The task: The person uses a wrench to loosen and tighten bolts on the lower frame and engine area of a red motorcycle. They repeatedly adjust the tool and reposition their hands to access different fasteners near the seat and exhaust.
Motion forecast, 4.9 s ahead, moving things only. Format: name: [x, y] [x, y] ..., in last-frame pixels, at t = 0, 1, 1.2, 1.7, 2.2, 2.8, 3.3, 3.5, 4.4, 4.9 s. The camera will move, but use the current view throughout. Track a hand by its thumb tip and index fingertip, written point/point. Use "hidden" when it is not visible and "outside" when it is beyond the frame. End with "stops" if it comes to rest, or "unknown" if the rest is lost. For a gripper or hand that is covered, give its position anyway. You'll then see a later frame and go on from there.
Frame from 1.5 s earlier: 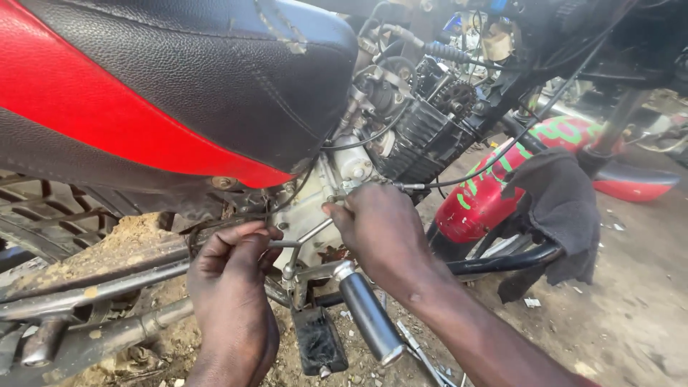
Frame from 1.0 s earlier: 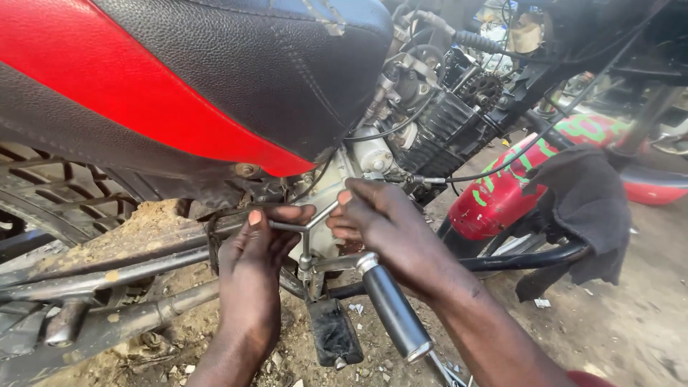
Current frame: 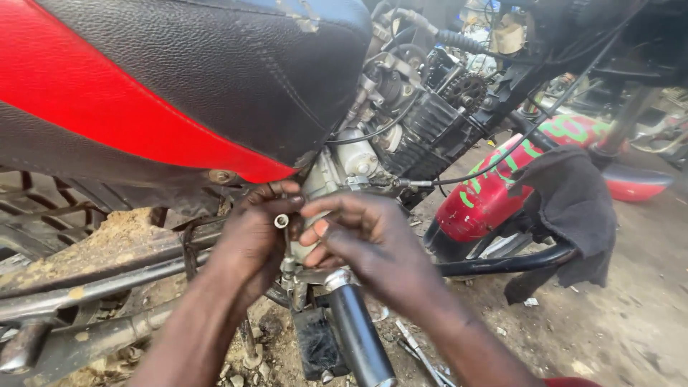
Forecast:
Y-shaped metal socket wrench: [286, 230] [291, 242] [289, 237] [291, 223] [289, 231] [291, 241] [298, 229] [297, 221] [297, 233] [286, 241]
left hand: [300, 209]/[298, 191] [290, 235]/[268, 226] [285, 274]/[275, 270] [290, 261]/[299, 261] [240, 217]/[234, 213] [278, 242]/[274, 232] [289, 257]/[294, 228] [320, 248]/[324, 230] [239, 197]/[257, 191] [247, 221]/[242, 228]
right hand: [315, 237]/[294, 216] [331, 233]/[324, 223] [311, 204]/[313, 193] [282, 222]/[282, 216] [316, 244]/[268, 201] [311, 228]/[326, 227] [321, 223]/[308, 183] [319, 190]/[290, 181] [274, 219]/[265, 206] [271, 255]/[274, 235]

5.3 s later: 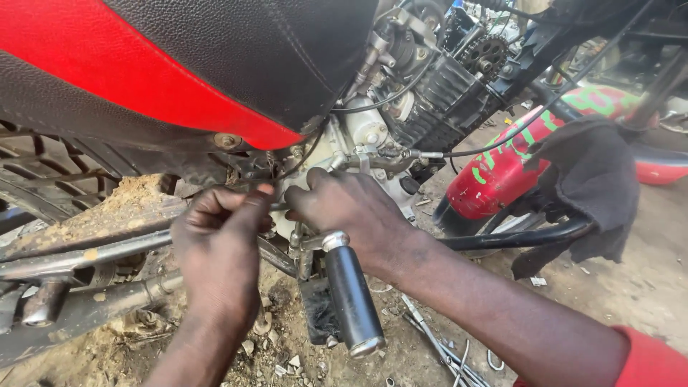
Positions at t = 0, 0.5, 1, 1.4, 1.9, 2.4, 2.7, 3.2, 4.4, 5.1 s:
Y-shaped metal socket wrench: [295, 220] [306, 185] [296, 195] [297, 204] [302, 209] [306, 195] [314, 201] [306, 206] [288, 206] [293, 205]
left hand: [269, 189]/[260, 209] [328, 194]/[302, 186] [307, 192]/[291, 181] [286, 226]/[300, 207] [282, 225]/[297, 234] [278, 199]/[283, 168] [293, 174]/[297, 143] [249, 179]/[252, 174] [276, 182]/[292, 179] [280, 180]/[258, 191]
right hand: [296, 221]/[311, 216] [311, 241]/[293, 208] [323, 200]/[312, 197] [303, 167]/[322, 187] [257, 190]/[298, 174] [299, 217]/[287, 178] [319, 204]/[283, 167] [330, 197]/[337, 186] [293, 225]/[272, 202] [301, 175]/[311, 192]

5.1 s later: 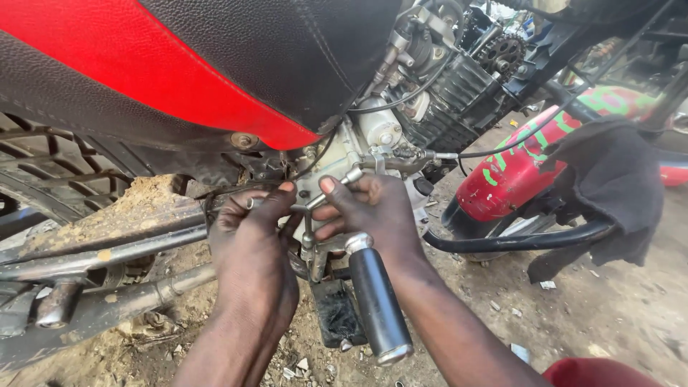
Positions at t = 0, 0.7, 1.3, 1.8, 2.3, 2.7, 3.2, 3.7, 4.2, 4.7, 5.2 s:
Y-shaped metal socket wrench: [307, 209] [324, 206] [306, 208] [303, 208] [303, 198] [267, 206] [290, 189] [298, 204] [306, 216] [299, 210] [279, 220]
kick-start lever with black grip: [372, 284] [372, 284] [372, 284] [372, 284] [372, 284] [271, 261] [345, 288] stops
left hand: [295, 182]/[273, 194] [331, 227]/[326, 212] [295, 196]/[287, 156] [273, 176]/[267, 187] [246, 173]/[266, 175] [250, 161]/[273, 182] [289, 178]/[295, 159] [306, 168]/[304, 161] [305, 212]/[302, 208] [303, 206]/[299, 200] [299, 220]/[314, 209]
right hand: [316, 177]/[324, 195] [295, 229]/[320, 218] [319, 217]/[305, 201] [288, 227]/[294, 208] [278, 203]/[269, 202] [242, 184]/[239, 209] [317, 143]/[328, 212] [311, 188]/[297, 198] [340, 178]/[329, 192] [310, 197]/[319, 223] [278, 230]/[294, 231]

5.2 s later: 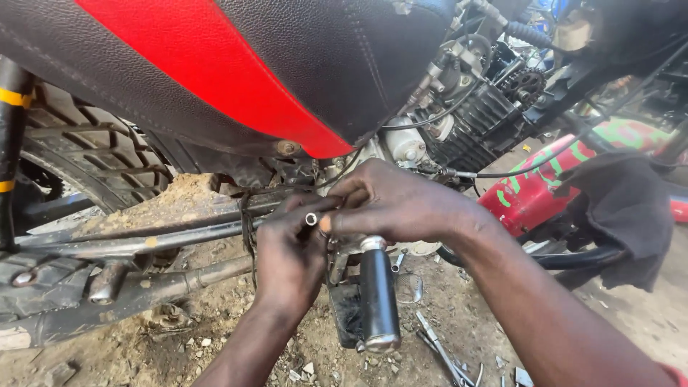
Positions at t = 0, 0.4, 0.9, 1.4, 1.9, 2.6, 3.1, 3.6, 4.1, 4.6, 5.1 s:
Y-shaped metal socket wrench: [314, 219] [331, 225] [349, 204] [341, 210] [331, 225] [348, 197] [344, 193] [332, 200] stops
left hand: [329, 221]/[345, 212] [317, 221]/[335, 209] [337, 179]/[335, 157] [315, 186]/[306, 177] [339, 210]/[329, 213] [354, 221]/[355, 189] [368, 228]/[336, 164] [383, 212]/[356, 200] [362, 213]/[341, 197] [320, 163]/[318, 162] [311, 214]/[321, 223]
right hand: [318, 226]/[326, 231] [323, 214]/[338, 231] [364, 202]/[337, 184] [363, 205]/[329, 200] [346, 216]/[347, 227] [330, 262]/[314, 213] [385, 206]/[326, 202] [358, 219]/[354, 203] [381, 196]/[361, 195] [391, 191]/[362, 194] [323, 172]/[338, 186]

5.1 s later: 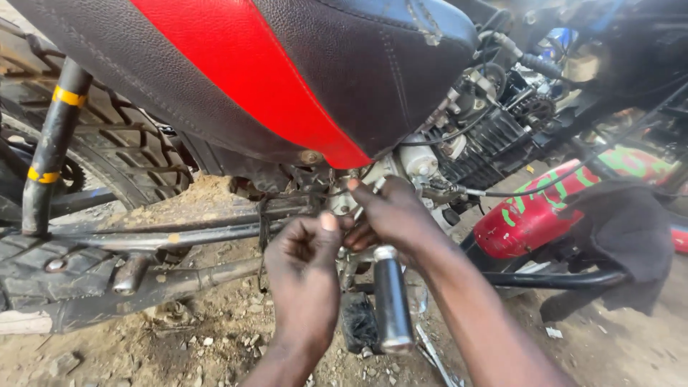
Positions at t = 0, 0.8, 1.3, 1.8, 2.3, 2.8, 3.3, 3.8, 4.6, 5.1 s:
Y-shaped metal socket wrench: [356, 214] [319, 196] [323, 201] [328, 206] [312, 203] [317, 221] [316, 222] [317, 189] [279, 232] [320, 219]
kick-start lever with black grip: [389, 288] [441, 293] [243, 324] [273, 301] [254, 300] [265, 300] [243, 299] [248, 311] [240, 307] [265, 294]
left hand: [339, 221]/[347, 230] [444, 270]/[398, 230] [303, 258]/[297, 264] [309, 257]/[291, 198] [293, 260]/[269, 202] [299, 254]/[276, 188] [288, 256]/[296, 208] [296, 267]/[300, 222] [283, 260]/[303, 242] [294, 242]/[310, 248]
right hand: [348, 182]/[360, 196] [350, 219]/[346, 225] [277, 236]/[300, 240] [300, 247]/[301, 252] [311, 220]/[327, 243] [320, 220]/[311, 204] [326, 194]/[310, 215] [301, 199]/[301, 214] [268, 243]/[282, 227] [301, 244]/[306, 228]

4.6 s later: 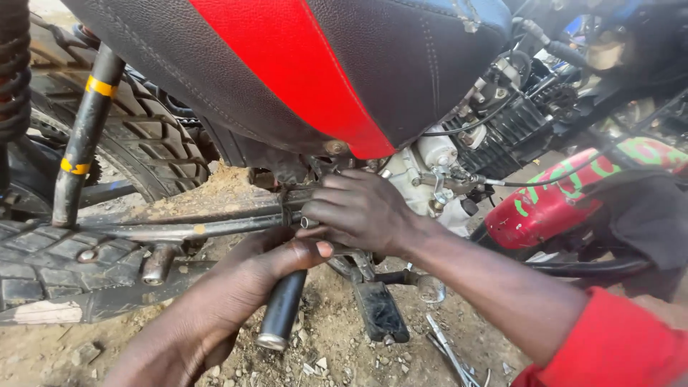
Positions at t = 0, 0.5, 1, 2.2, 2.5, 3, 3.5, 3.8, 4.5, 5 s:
Y-shaped metal socket wrench: [312, 221] [353, 208] [361, 211] [343, 219] [344, 216] [344, 197] [337, 176] [299, 205] [345, 211] [315, 216]
kick-start lever with black grip: [287, 292] [302, 281] [322, 272] [281, 294] [285, 291] [299, 294] [293, 295] [290, 295] [284, 293] [287, 299]
left hand: [328, 248]/[339, 231] [330, 230]/[342, 236] [347, 246]/[348, 241] [328, 243]/[344, 235] [330, 243]/[342, 234] [328, 240]/[344, 243] [328, 239]/[362, 234] [324, 240]/[350, 241] [324, 243]/[335, 245] [320, 239]/[337, 237]
right hand: [301, 232]/[314, 216] [335, 233]/[340, 218] [352, 206]/[361, 234] [352, 231]/[335, 221] [365, 185]/[335, 195] [333, 180]/[346, 195] [326, 226]/[335, 215] [333, 219]/[338, 230] [357, 189]/[344, 188] [322, 228]/[314, 239]

